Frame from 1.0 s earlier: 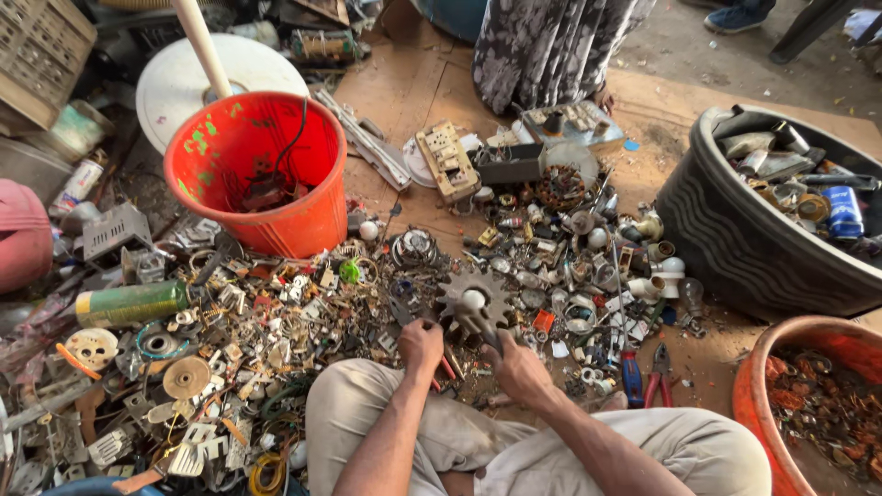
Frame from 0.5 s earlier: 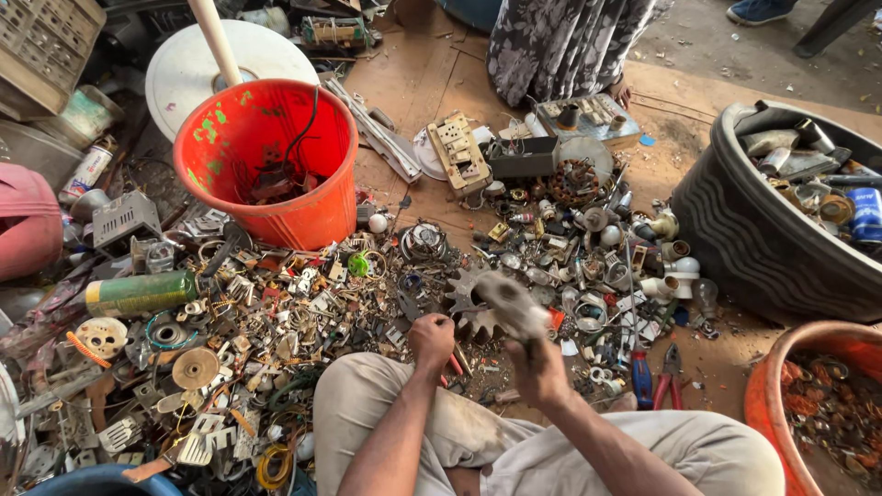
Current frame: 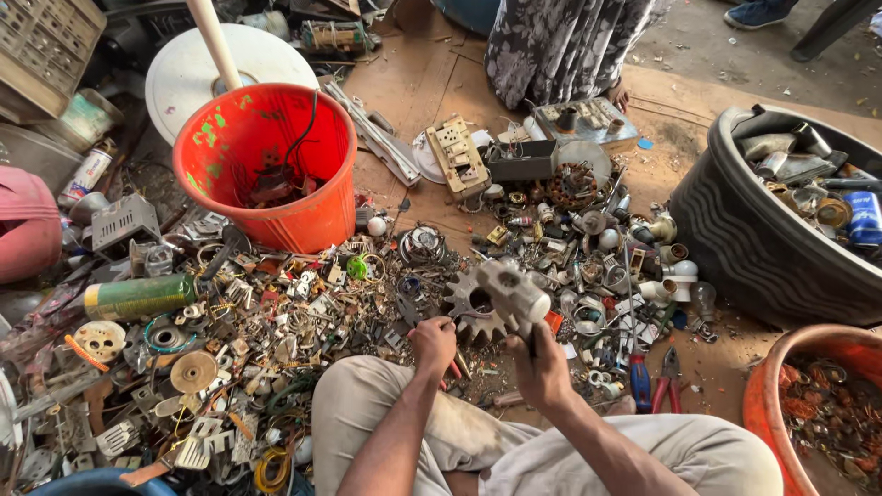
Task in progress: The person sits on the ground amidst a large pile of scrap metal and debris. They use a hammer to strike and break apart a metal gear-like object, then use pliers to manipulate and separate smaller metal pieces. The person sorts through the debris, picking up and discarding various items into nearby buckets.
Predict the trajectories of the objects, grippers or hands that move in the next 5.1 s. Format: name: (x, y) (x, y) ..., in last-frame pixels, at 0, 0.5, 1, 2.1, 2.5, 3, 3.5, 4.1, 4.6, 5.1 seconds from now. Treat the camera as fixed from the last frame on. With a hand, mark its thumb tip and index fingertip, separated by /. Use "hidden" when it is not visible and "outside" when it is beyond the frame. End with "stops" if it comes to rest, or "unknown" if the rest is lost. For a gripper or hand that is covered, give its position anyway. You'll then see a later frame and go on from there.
metal hammer: (524, 320) (522, 318) (522, 310) (505, 323) (511, 337) (529, 332) stops
small metal scrap piece with wire: (451, 324) (453, 325) (451, 322) (448, 317) (447, 316) (474, 328) (489, 340) (489, 379) (500, 460) (463, 432)
left hand: (451, 322)/(450, 320) (454, 326)/(453, 325) (452, 322)/(453, 322) (450, 321)/(446, 319) (443, 318)/(436, 317) (452, 330)/(442, 331) (476, 356)/(475, 350) (484, 373)/(481, 375) (492, 461)/(498, 470) (468, 448)/(467, 448)
right hand: (511, 337)/(517, 321) (511, 339)/(518, 325) (518, 335)/(526, 312) (501, 341)/(507, 317) (513, 339)/(507, 355) (515, 337)/(509, 337) (514, 346)/(506, 353) (498, 377)/(495, 372) (554, 344)/(551, 342) (515, 423)/(507, 398)

